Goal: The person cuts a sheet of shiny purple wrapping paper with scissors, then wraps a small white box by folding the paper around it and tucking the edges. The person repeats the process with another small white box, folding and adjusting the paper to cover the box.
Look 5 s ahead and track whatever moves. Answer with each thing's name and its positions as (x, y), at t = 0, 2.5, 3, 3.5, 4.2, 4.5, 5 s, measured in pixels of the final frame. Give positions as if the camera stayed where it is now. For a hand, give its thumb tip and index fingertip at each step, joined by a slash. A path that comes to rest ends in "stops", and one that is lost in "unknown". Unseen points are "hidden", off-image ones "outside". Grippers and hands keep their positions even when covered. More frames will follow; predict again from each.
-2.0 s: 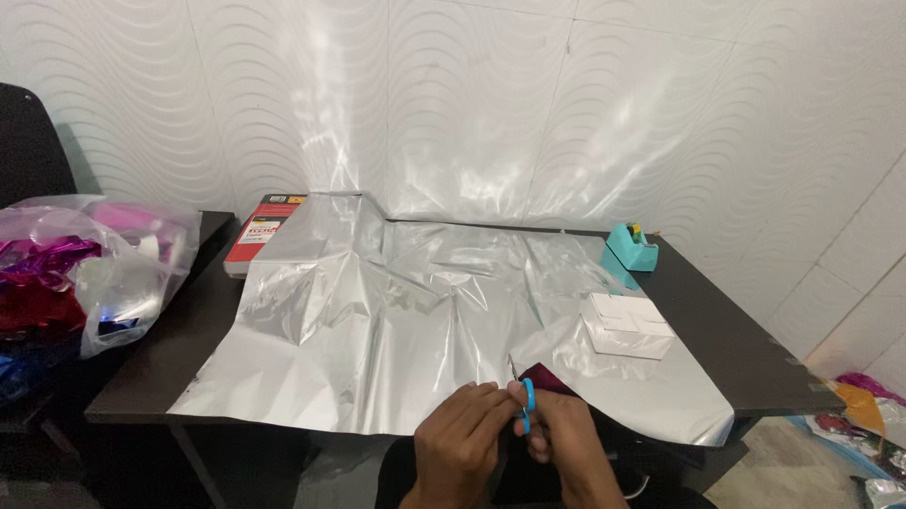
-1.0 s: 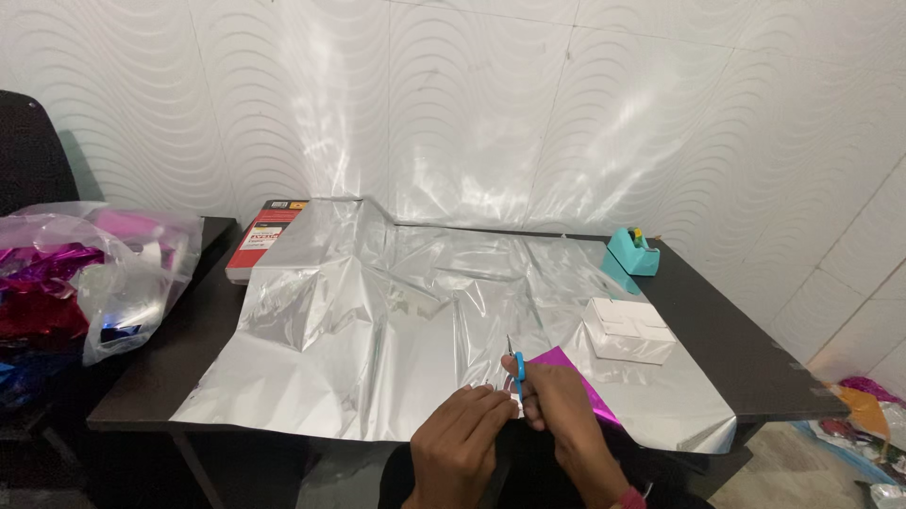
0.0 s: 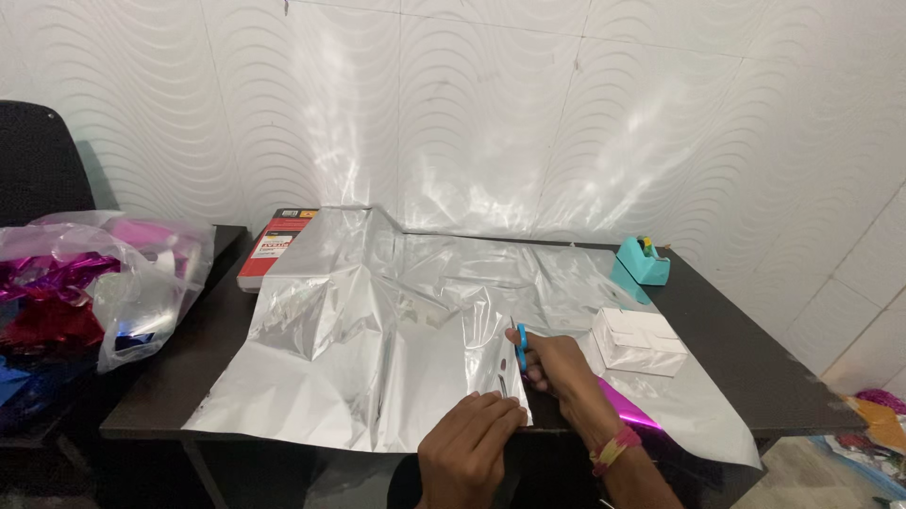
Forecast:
blue-handled scissors: (521, 341) (497, 236) (495, 227) (517, 210) (506, 266) (488, 266) (402, 312)
large silver and purple wrapping sheet: (396, 339) hidden hidden (374, 329) (333, 327) (354, 345) (347, 348)
right hand: (510, 332)/(529, 364) (488, 228)/(499, 244) (486, 221)/(497, 232) (510, 202)/(506, 217) (495, 259)/(498, 273) (477, 267)/(487, 274) (405, 324)/(394, 286)

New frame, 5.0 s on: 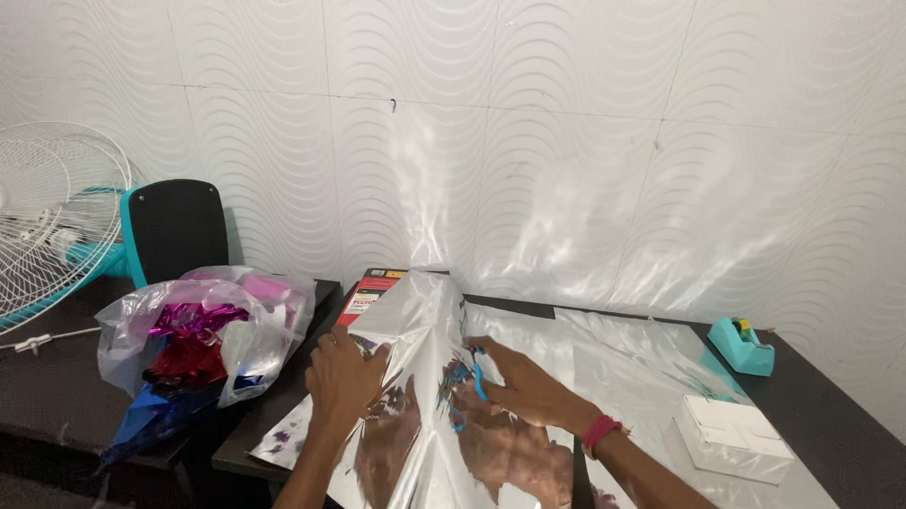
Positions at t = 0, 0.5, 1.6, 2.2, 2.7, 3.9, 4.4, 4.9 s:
blue-handled scissors: (477, 375) (518, 382) (426, 370) (393, 359) (421, 373) (613, 353) (637, 358) (663, 346)
large silver and purple wrapping sheet: (425, 403) (443, 409) (468, 387) (416, 404) (434, 418) (380, 422) (380, 408) (392, 407)
narrow silver and purple wrapping sheet: (658, 403) (658, 403) (658, 403) (658, 403) (658, 403) (658, 403) (658, 403) (684, 432)
red book: (365, 297) (381, 306) (368, 228) (374, 221) (412, 278) (401, 314) stops
left hand: (384, 348)/(343, 337) (372, 324)/(327, 329) (315, 234)/(322, 238) (330, 255)/(340, 259) (362, 298)/(372, 304) (516, 353)/(509, 331) (557, 385)/(539, 365) (618, 424)/(608, 386)
right hand: (480, 386)/(471, 348) (504, 390)/(505, 365) (428, 400)/(423, 350) (399, 371)/(395, 334) (429, 389)/(418, 344) (611, 369)/(626, 347) (625, 372)/(646, 359) (654, 354)/(665, 350)

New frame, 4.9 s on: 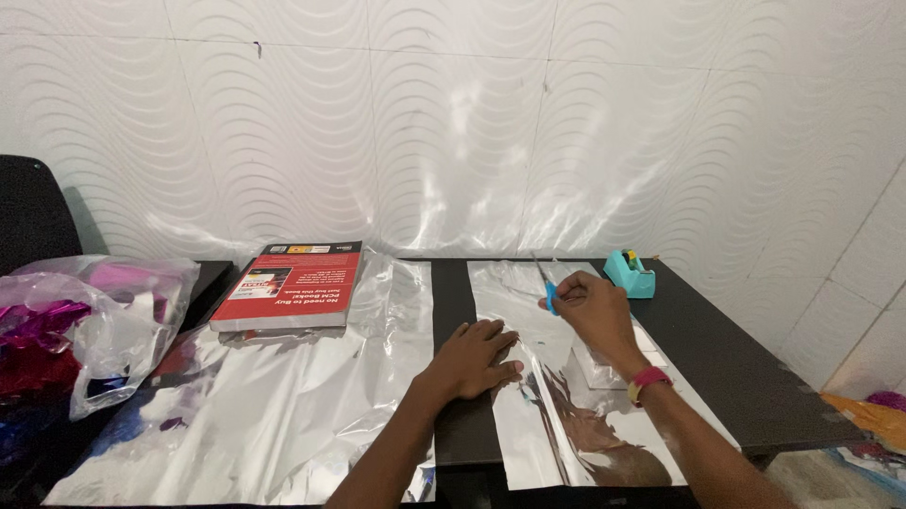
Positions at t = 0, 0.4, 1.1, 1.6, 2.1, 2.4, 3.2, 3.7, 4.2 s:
blue-handled scissors: (549, 290) (625, 296) (630, 326) (640, 321) stops
narrow silver and purple wrapping sheet: (573, 368) (550, 362) (534, 355) (529, 353) (533, 361) (540, 356) (544, 351) (546, 359) (554, 360)
small white box: (623, 356) (623, 356) (623, 356) (579, 337) (598, 320) (602, 311) (551, 413) (548, 434) (560, 441)
left hand: (518, 370)/(510, 336) (488, 358)/(491, 331) (495, 361)/(494, 333) (489, 358)/(494, 332) (493, 343)/(495, 316) (533, 423)/(527, 372) (492, 507)/(480, 416) (480, 448)/(481, 429) (492, 428)/(500, 423)
right hand: (548, 300)/(557, 295) (621, 307)/(638, 299) (652, 317)/(649, 313) (576, 381)/(568, 315) (592, 349)/(606, 296) (604, 330)/(606, 299) (553, 439)/(545, 346) (564, 478)/(537, 368) (581, 440)/(550, 380)

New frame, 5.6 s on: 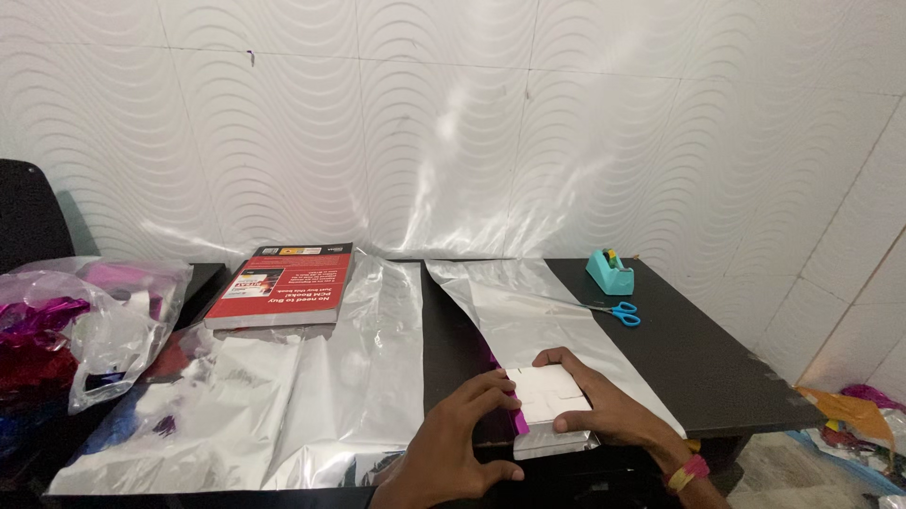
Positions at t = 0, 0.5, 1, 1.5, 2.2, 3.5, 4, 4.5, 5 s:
small white box: (548, 403) (546, 400) (536, 378) (536, 380) (526, 379) (536, 385) (535, 390) (535, 389) (544, 392)
left hand: (524, 483)/(514, 410) (511, 476)/(514, 400) (499, 460)/(513, 390) (483, 412)/(488, 377) (482, 365)/(480, 356) (501, 396)/(496, 381) (488, 444)/(506, 389) (498, 470)/(509, 388) (513, 462)/(515, 391)
right hand: (552, 424)/(538, 362) (549, 417)/(541, 363) (537, 399)/(537, 347) (543, 391)/(538, 350) (532, 412)/(531, 345) (541, 414)/(533, 348) (564, 501)/(525, 371) (533, 459)/(542, 385) (547, 439)/(569, 363)

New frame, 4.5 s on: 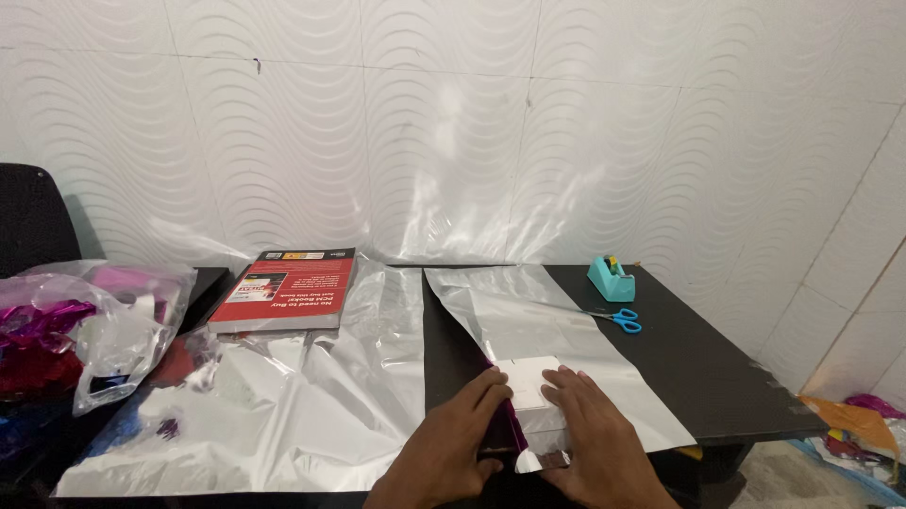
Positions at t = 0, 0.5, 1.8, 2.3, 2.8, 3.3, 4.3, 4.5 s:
narrow silver and purple wrapping sheet: (538, 344) (533, 345) (536, 350) (535, 351) (549, 337) (552, 336) (562, 339) (559, 339)
small white box: (537, 393) (546, 396) (550, 400) (574, 397) (604, 400) (606, 399) hidden hidden
left hand: (500, 474)/(510, 392) (515, 466)/(517, 394) (519, 467)/(523, 411) (557, 421)/(574, 369) (623, 427)/(614, 364) (638, 409)/(624, 373) (631, 446)/(608, 425) (632, 421)/(633, 407)
right hand: (535, 463)/(544, 389) (550, 443)/(571, 367) (564, 448)/(578, 409) (600, 446)/(603, 399) (637, 455)/(639, 436) (650, 414)/(636, 395) (640, 444)/(621, 399) (645, 443)/(623, 383)

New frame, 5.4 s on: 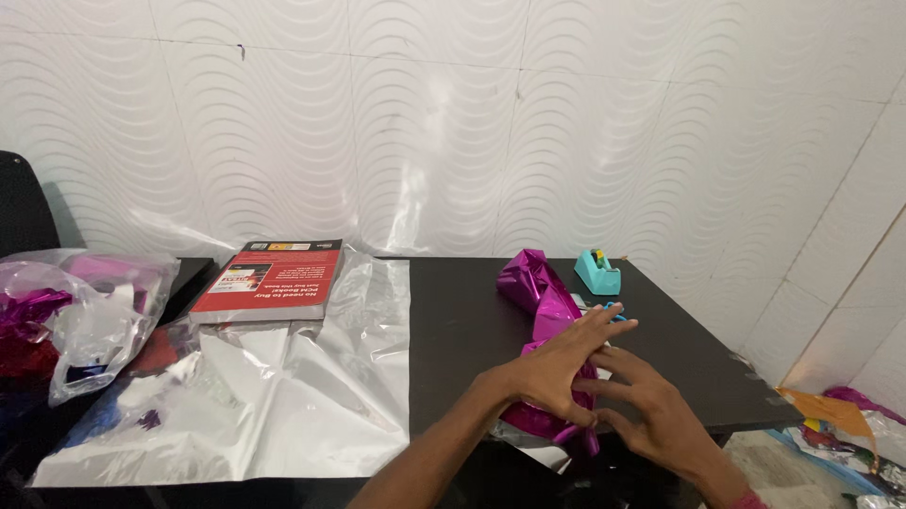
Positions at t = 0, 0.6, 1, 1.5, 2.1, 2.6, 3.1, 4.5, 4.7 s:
narrow silver and purple wrapping sheet: (549, 332) (559, 339) (548, 333) (550, 326) (549, 341) (561, 336) (529, 269) (552, 346) (566, 352)
left hand: (592, 428)/(634, 322) (478, 329)/(475, 322) (469, 316)/(479, 322) (510, 391)/(498, 334) (503, 395)/(494, 335) (483, 389)/(479, 322) (438, 363)/(448, 313) (474, 323)/(461, 336) (489, 351)/(455, 317)
right hand: (600, 420)/(576, 384) (532, 404)/(528, 353) (526, 395)/(502, 340) (506, 391)/(495, 336) (603, 354)/(609, 329) (639, 340)/(641, 329) (648, 305)/(653, 306) (497, 370)/(504, 367) (503, 377)/(513, 372)

